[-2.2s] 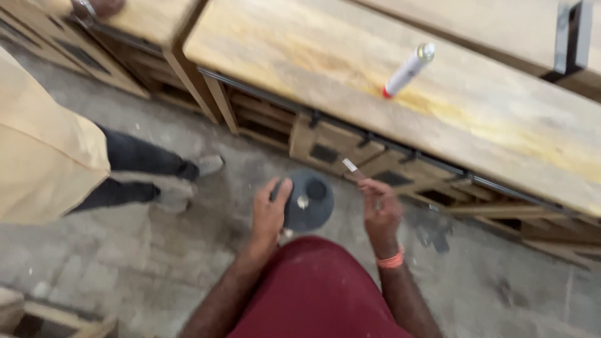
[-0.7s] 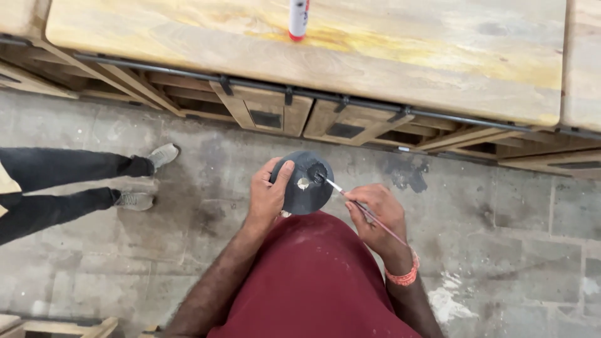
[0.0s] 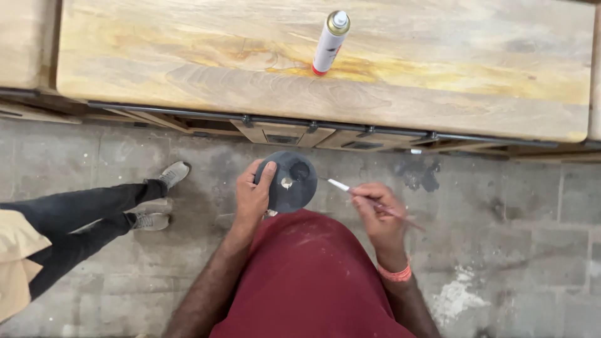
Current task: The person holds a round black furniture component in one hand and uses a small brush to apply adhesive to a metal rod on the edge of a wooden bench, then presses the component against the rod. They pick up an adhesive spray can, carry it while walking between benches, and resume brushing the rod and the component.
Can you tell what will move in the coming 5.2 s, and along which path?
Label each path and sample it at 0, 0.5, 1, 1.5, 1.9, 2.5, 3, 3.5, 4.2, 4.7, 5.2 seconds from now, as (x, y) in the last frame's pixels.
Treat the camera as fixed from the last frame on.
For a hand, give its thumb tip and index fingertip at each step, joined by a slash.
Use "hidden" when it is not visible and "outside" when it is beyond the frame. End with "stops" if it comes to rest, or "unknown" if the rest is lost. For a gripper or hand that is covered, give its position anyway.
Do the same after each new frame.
round black disc: (287, 182) (311, 139) (332, 113) (326, 108) (331, 105) stops
small red-handled paintbrush: (370, 202) (402, 211) (392, 198) (389, 189) (379, 179) (377, 175) (376, 175) (375, 175) stops
left hand: (273, 164)/(277, 163) (299, 115)/(298, 124) (327, 86)/(324, 91) (318, 84)/(318, 89) (323, 78)/(322, 85) stops
right hand: (355, 199)/(356, 193) (396, 207)/(399, 206) (395, 189)/(391, 190) (386, 181)/(388, 183) (375, 166)/(380, 171) (373, 162)/(377, 165) (371, 162)/(375, 164) (369, 161)/(374, 164) stops

